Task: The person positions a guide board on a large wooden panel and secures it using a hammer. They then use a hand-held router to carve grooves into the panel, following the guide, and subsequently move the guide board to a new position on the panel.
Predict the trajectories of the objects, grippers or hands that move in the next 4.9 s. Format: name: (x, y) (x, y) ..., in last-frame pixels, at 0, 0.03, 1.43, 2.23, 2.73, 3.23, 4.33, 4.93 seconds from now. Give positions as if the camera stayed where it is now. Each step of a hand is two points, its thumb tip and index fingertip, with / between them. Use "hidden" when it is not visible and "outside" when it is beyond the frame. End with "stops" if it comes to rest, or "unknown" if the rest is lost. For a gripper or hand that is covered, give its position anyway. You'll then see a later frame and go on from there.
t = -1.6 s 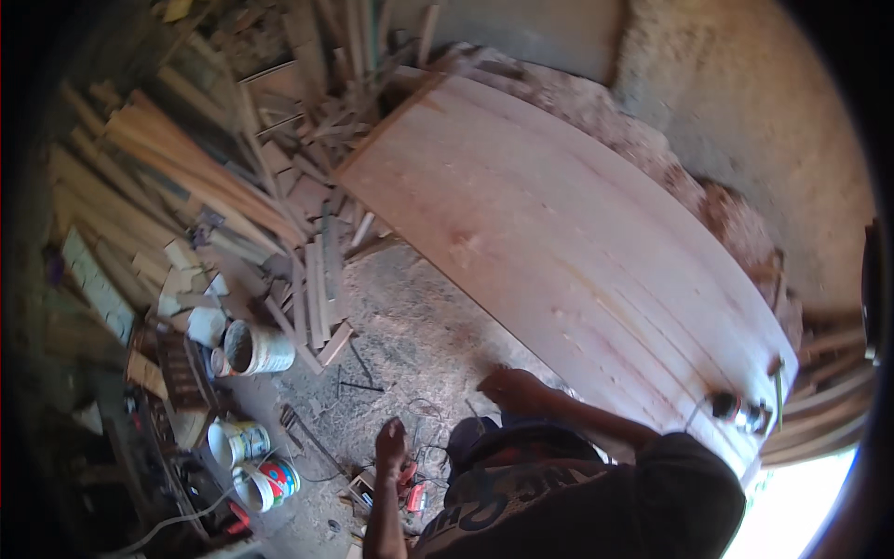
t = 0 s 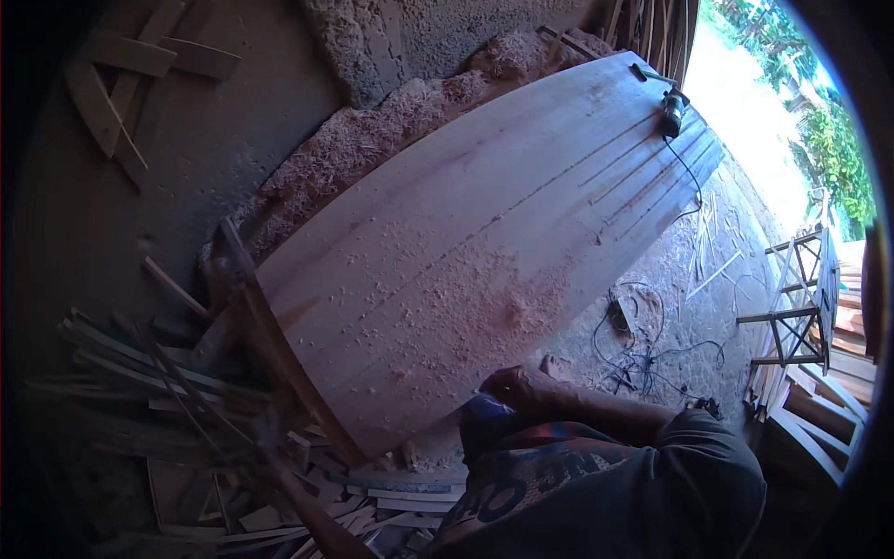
triangular wooden guide frame: (212, 414) (211, 415) (509, 351) (476, 287) (457, 284) (450, 283) (444, 288) (444, 288)
corded hand-held router: (673, 113) (673, 113) (673, 113) (673, 113) (673, 113) (673, 113) (689, 145) (708, 252)
left hand: (258, 434)/(254, 438) (260, 437)/(256, 440) (532, 391)/(501, 372) (512, 330)/(488, 309) (480, 306)/(458, 288) (473, 316)/(453, 295) (630, 209)/(618, 187) (723, 249)/(696, 218)
right hand: (494, 396)/(485, 389) (492, 398)/(482, 391) (613, 413)/(603, 409) (558, 376)/(558, 370) (611, 363)/(600, 356) (697, 188)/(694, 171) (697, 157)/(690, 137) (691, 255)/(690, 248)

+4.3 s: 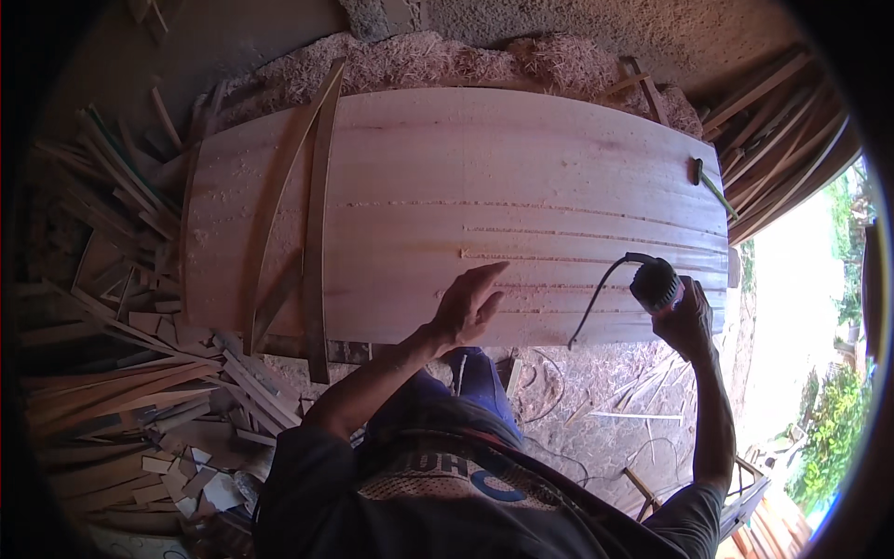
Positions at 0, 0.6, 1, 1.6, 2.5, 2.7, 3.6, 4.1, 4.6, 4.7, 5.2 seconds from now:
triangular wooden guide frame: (296, 231) (296, 231) (296, 231) (296, 231) (352, 253) (397, 244) (409, 257) (409, 254) (411, 249) (409, 251) (407, 292)
corded hand-held router: (661, 291) (531, 419) (566, 471) (606, 435) (588, 476) (581, 470) (570, 469) (565, 446) (569, 438) (563, 433) (547, 401)
left hand: (500, 297)/(503, 264) (551, 436)/(552, 375) (581, 500)/(612, 442) (510, 426)/(526, 378) (343, 305)/(329, 293) (385, 295)/(369, 285) (390, 281)/(379, 264) (392, 285)/(383, 270) (392, 284)/(383, 267) (393, 285)/(383, 266) (538, 413)/(551, 375)
right hand: (663, 312)/(674, 283) (519, 402)/(544, 393) (507, 468)/(532, 430) (556, 431)/(578, 400) (566, 470)/(584, 434) (553, 464)/(583, 435) (552, 467)/(578, 437) (544, 429)/(545, 414) (553, 422)/(545, 405) (537, 417)/(539, 400) (494, 393)/(529, 363)

